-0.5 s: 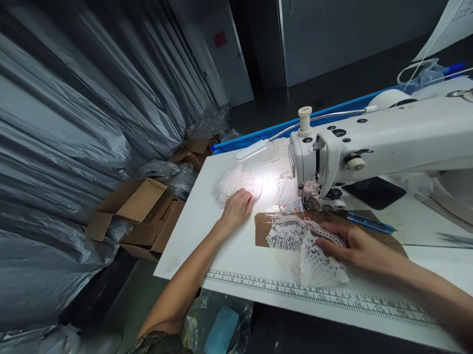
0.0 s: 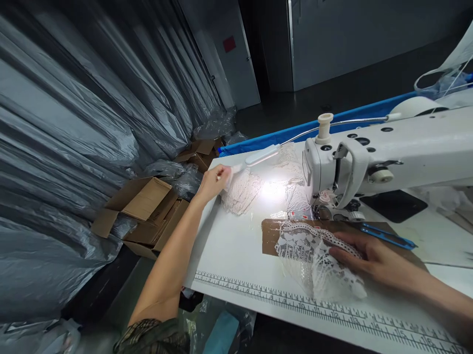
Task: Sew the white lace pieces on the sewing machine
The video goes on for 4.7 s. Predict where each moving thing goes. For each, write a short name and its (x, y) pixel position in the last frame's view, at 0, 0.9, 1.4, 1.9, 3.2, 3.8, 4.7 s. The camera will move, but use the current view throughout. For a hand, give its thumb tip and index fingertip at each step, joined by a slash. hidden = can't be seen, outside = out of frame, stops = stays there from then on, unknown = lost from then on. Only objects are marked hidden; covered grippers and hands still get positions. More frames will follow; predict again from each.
white lace piece: (315, 259) (313, 254) (316, 253) (327, 274) (295, 244) (299, 247) (292, 230)
left hand: (229, 172)/(228, 178) (255, 185)/(244, 177) (279, 191)/(275, 185) (325, 244)/(328, 229) (301, 231)/(306, 229) (299, 231)/(297, 234) (312, 216)/(314, 208)

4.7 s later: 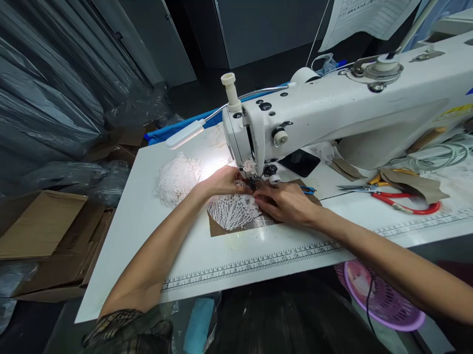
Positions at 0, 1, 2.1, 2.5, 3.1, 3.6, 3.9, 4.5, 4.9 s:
white lace piece: (234, 208) (238, 203) (236, 200) (237, 204) (237, 204) (240, 201) (239, 200) (240, 203) (239, 204)
left hand: (249, 190)/(250, 183) (248, 208)/(249, 207) (250, 214)/(249, 215) (247, 215)/(250, 215) (247, 212)/(248, 213) (250, 216)/(250, 216) (250, 215)/(249, 215) (252, 220)/(248, 211) (248, 216)/(248, 201)
right hand: (256, 206)/(255, 205) (267, 219)/(252, 218) (270, 203)/(253, 196) (259, 204)/(251, 195) (267, 207)/(252, 203) (269, 204)/(253, 196) (272, 207)/(254, 204) (267, 214)/(252, 214) (265, 214)/(253, 213)

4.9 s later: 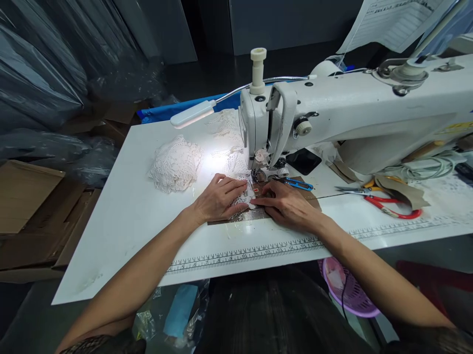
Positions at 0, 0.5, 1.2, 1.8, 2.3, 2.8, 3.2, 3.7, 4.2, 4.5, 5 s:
white lace piece: (240, 195) (241, 195) (232, 201) (232, 200) (232, 199) (241, 189) (244, 188) (243, 184) (241, 181) (241, 177) (240, 171)
left hand: (248, 206)/(249, 192) (247, 203)/(250, 189) (248, 186)/(244, 187) (251, 189)/(249, 182) (250, 182)/(249, 178) (249, 195)/(249, 189) (251, 196)/(253, 185) (250, 193)/(254, 183) stops

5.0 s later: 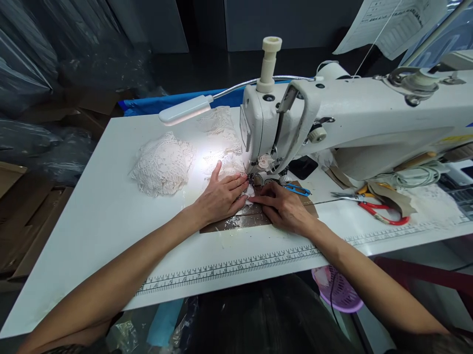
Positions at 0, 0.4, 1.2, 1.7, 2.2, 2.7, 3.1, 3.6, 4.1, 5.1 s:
white lace piece: (236, 175) (234, 172) (234, 169) (231, 167) (230, 169) (230, 168) (231, 167) (228, 171) (224, 166) (221, 162)
blue thread snips: (297, 190) (297, 190) (297, 190) (297, 190) (297, 190) (297, 190) (297, 182) (296, 187) (276, 191) (252, 181)
left hand: (247, 198)/(252, 188) (246, 197)/(251, 188) (247, 195)/(250, 191) (250, 192)/(250, 186) (244, 194)/(246, 195) (246, 192)/(247, 195) (247, 194)/(248, 196) (246, 197)/(250, 198) (247, 189)/(245, 177) (244, 184)/(240, 168)
right hand: (262, 206)/(249, 202) (263, 207)/(249, 201) (262, 203)/(250, 195) (266, 197)/(254, 185) (271, 195)/(263, 189) (262, 205)/(250, 197) (281, 188)/(269, 185) (292, 192)/(287, 184) (271, 195)/(273, 195) (250, 184)/(256, 185)

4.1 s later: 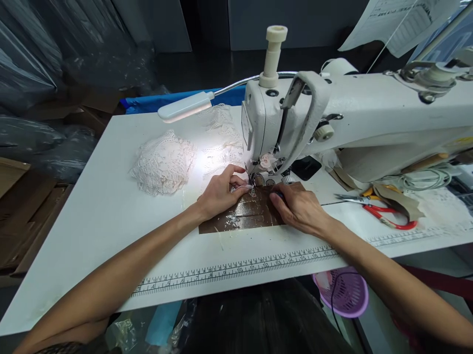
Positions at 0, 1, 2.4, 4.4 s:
blue thread snips: (278, 192) (254, 180) (307, 191) (307, 191)
left hand: (249, 189)/(246, 176) (245, 183)/(242, 167) (247, 195)/(250, 195) (247, 200)/(250, 186)
right hand: (273, 196)/(275, 196) (251, 184)/(258, 185) (264, 197)/(253, 191) (267, 182)/(266, 182)

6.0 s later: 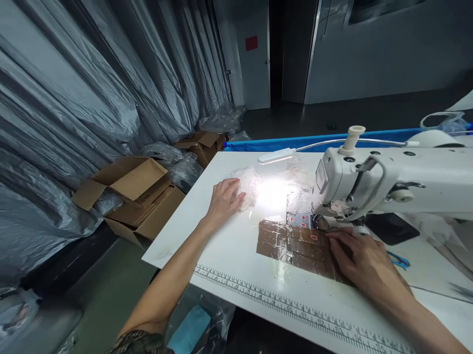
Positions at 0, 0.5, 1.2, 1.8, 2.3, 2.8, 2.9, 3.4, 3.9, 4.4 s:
white lace piece: (241, 187) (242, 188) (271, 228) (296, 252) (303, 244) (298, 241) (298, 241) (295, 244) stops
left hand: (245, 197)/(244, 185) (243, 196)/(243, 200) (271, 228)/(270, 223) (294, 246)/(300, 234) (302, 251)/(314, 239) (306, 240)/(311, 231) (305, 235)/(311, 230) (308, 248)/(312, 248) stops

